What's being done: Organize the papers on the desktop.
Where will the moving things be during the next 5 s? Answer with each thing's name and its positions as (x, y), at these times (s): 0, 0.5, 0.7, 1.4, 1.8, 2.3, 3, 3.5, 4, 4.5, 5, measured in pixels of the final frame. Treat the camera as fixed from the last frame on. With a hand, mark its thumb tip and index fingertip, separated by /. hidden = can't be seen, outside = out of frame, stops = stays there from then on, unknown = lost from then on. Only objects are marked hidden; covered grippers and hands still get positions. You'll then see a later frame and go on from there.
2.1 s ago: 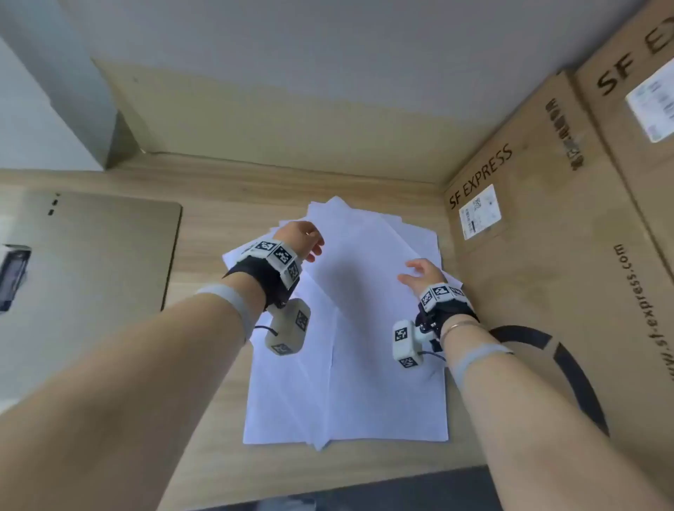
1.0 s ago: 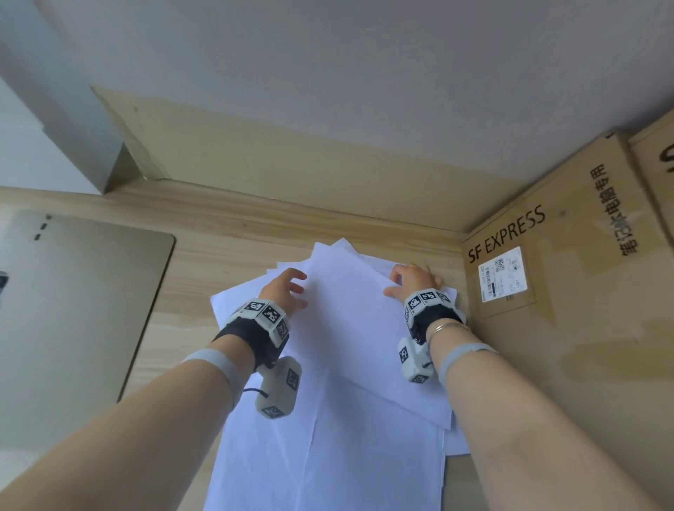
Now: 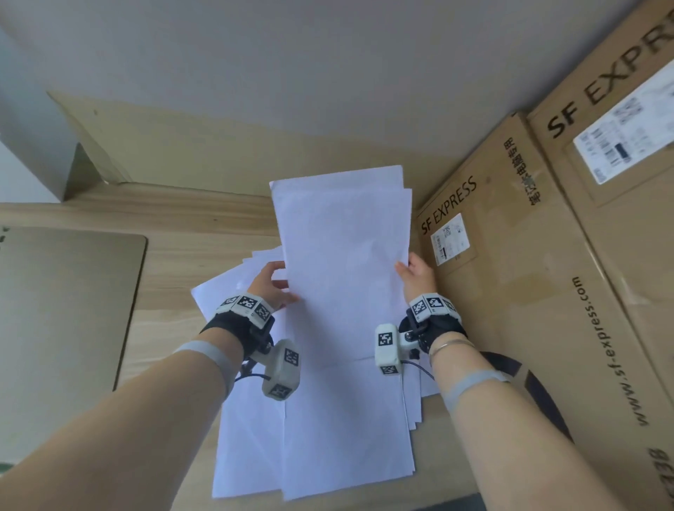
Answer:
stack of white paper: (345, 269) (378, 267) (388, 280) (325, 300) (348, 249) (317, 270) (270, 315) (287, 317) (253, 311) (249, 313) (259, 317)
white paper sheet: hidden (314, 387) (304, 358) hidden hidden hidden hidden hidden hidden hidden hidden
white paper sheet: hidden hidden hidden hidden (350, 370) (350, 370) (372, 317) (307, 318) hidden hidden hidden
few white paper sheets: hidden hidden hidden hidden hidden hidden hidden hidden (339, 375) (342, 369) (360, 331)
left hand: (296, 301)/(292, 271) (285, 318)/(288, 315) (258, 289)/(263, 289) (295, 282)/(271, 252) (303, 264)/(302, 245) (276, 265)/(277, 269) (227, 314)/(222, 310) (228, 294)/(219, 306) (200, 311)/(191, 309) (194, 311)/(186, 311) (207, 317)/(198, 316)
right hand: (398, 264)/(393, 259) (421, 279)/(416, 277) (432, 289)/(427, 284) (372, 298)/(372, 287) (372, 259)/(386, 255) (381, 294)/(383, 295) (417, 320)/(418, 318) (357, 311)/(356, 309) (339, 321)/(329, 289) (357, 309)/(352, 305) (397, 311)/(406, 306)

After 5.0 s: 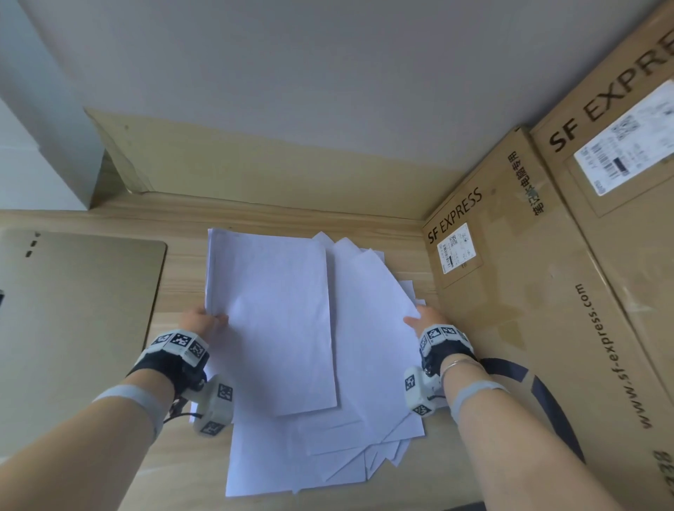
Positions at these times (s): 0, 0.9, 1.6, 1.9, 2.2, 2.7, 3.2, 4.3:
stack of white paper: (272, 321) (284, 337) (284, 325) (270, 322) (268, 319) (273, 317) (278, 323) (293, 345)
few white paper sheets: (369, 337) (394, 290) hidden hidden hidden hidden hidden hidden
white paper sheet: hidden hidden (357, 372) (353, 371) (362, 355) (352, 338) (368, 360) (307, 341)
left hand: (223, 321)/(214, 320) (232, 335)/(229, 328) (240, 328)/(236, 321) (226, 328)/(219, 326) (225, 324)/(215, 323) (230, 320)/(219, 318) (236, 326)/(225, 323) (251, 328)/(241, 320)
right hand: (405, 318)/(414, 313) (453, 301)/(448, 298) (360, 328)/(361, 314) (365, 344)/(364, 299) (385, 325)/(385, 304) (362, 322)/(375, 322) (392, 344)/(402, 347) (355, 331)/(349, 316)

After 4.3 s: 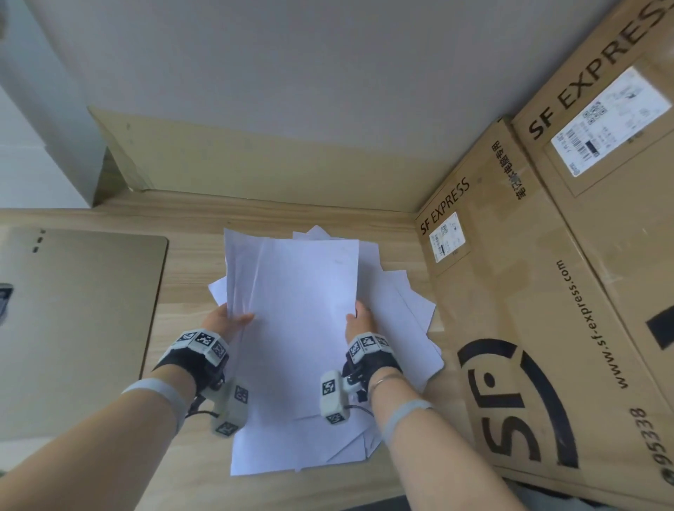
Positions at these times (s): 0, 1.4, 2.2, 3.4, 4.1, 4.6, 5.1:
stack of white paper: (292, 332) (305, 241) (320, 237) (274, 292) (268, 293) (265, 294) (268, 302)
few white paper sheets: hidden hidden hidden (341, 381) (349, 372) (354, 356) (386, 278)
left hand: (252, 316)/(241, 309) (252, 155)/(248, 163) (274, 199)/(269, 186) (234, 300)/(229, 296) (231, 307)/(218, 314) (229, 308)/(216, 316) (232, 317)/(219, 323)
right hand: (352, 317)/(346, 304) (364, 212)/(369, 197) (346, 257)/(356, 242) (339, 346)/(330, 307) (370, 305)/(344, 301) (362, 308)/(354, 301) (431, 272)/(432, 267)

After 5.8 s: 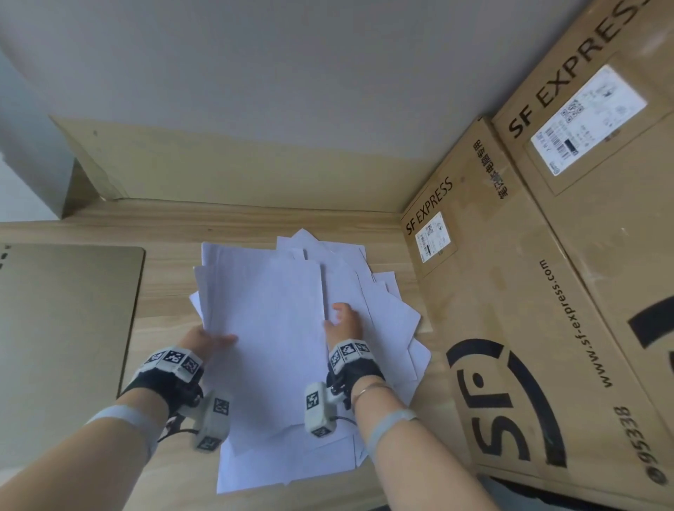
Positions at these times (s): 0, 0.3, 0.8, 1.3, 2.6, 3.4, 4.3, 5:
stack of white paper: (265, 342) (256, 337) (259, 337) (252, 343) (248, 346) (258, 341) (251, 346) (270, 308)
few white paper sheets: hidden (344, 340) (361, 337) (373, 338) (392, 269) hidden hidden hidden
white paper sheet: hidden hidden hidden hidden (341, 393) (341, 393) (378, 314) hidden
left hand: (236, 342)/(223, 344) (219, 339)/(208, 338) (223, 337)/(215, 336) (213, 341)/(202, 339) (206, 348)/(196, 343) (219, 341)/(209, 341) (203, 348)/(200, 344) (228, 314)/(221, 316)
right hand: (327, 324)/(333, 308) (345, 344)/(376, 315) (372, 354)/(389, 359) (417, 330)/(416, 330) (421, 283)/(433, 287) (299, 324)/(312, 320) (419, 306)/(417, 312) (311, 299)/(335, 280)

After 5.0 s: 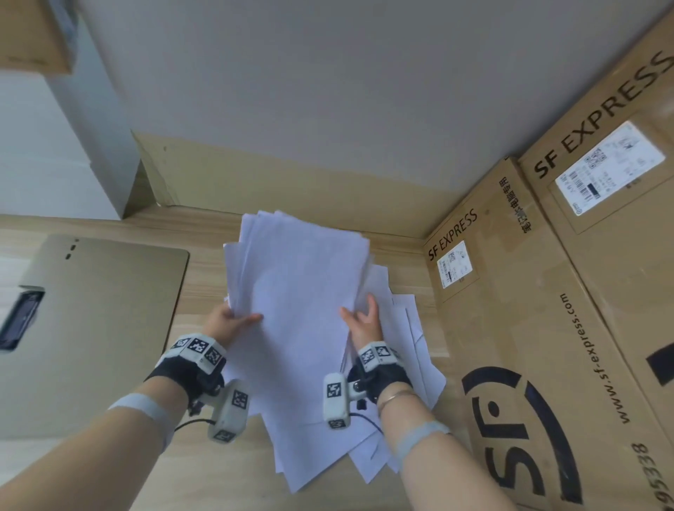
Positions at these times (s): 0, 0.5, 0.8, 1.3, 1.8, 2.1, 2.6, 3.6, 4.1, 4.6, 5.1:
stack of white paper: (298, 316) (321, 271) (322, 268) (311, 266) (278, 312) (269, 320) (263, 322) (260, 319) (256, 327) (262, 325) (264, 330)
few white paper sheets: hidden hidden hidden hidden (346, 369) (346, 369) (347, 367) (350, 369) (349, 390) (345, 367) (368, 317)
left hand: (260, 318)/(253, 319) (290, 242)/(276, 211) (268, 207)/(267, 219) (286, 293)/(277, 281) (242, 319)/(230, 323) (231, 333)/(221, 336) (234, 333)/(222, 337) (223, 336)/(215, 338) (219, 343)/(211, 345) (226, 339)/(218, 340) (227, 346)/(217, 348)
right hand: (337, 312)/(360, 296) (365, 251)/(383, 230) (354, 258)/(375, 234) (334, 293)/(344, 288) (361, 331)/(367, 321) (349, 341)/(352, 307) (347, 334)/(343, 310) (384, 312)/(376, 309) (356, 345)/(356, 332) (361, 337)/(365, 325) (415, 316)/(413, 314)

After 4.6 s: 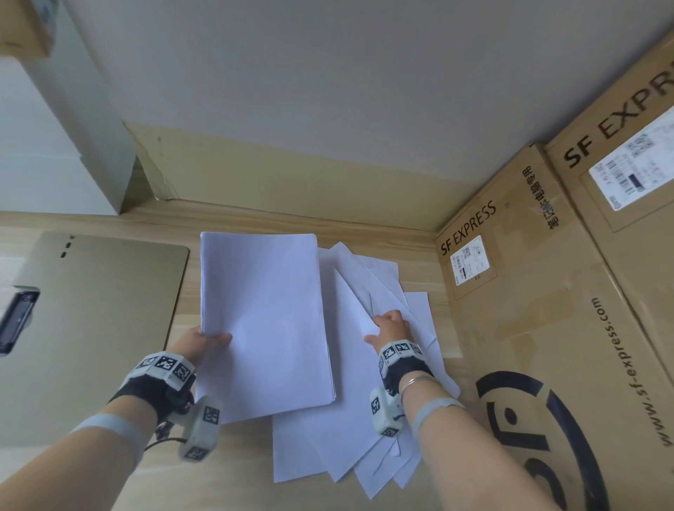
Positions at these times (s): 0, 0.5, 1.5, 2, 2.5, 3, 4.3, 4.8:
stack of white paper: (265, 325) (268, 330) (273, 340) (279, 343) (280, 346) (281, 349) (285, 344) (310, 257)
few white paper sheets: (353, 369) (376, 317) hidden hidden hidden hidden hidden hidden
few white paper sheets: hidden (358, 442) (363, 395) (376, 390) (379, 394) (379, 397) (310, 345) hidden
left hand: (228, 340)/(221, 340) (230, 348)/(219, 348) (231, 341)/(221, 341) (237, 343)/(230, 342) (241, 347)/(233, 344) (243, 350)/(236, 349) (252, 350)/(242, 340) (272, 242)/(257, 224)
right hand: (369, 337)/(373, 324) (427, 316)/(424, 314) (352, 347)/(380, 328) (382, 352)/(401, 343) (390, 356)/(408, 343) (392, 366)/(405, 351) (322, 329)/(342, 307) (368, 261)/(372, 254)

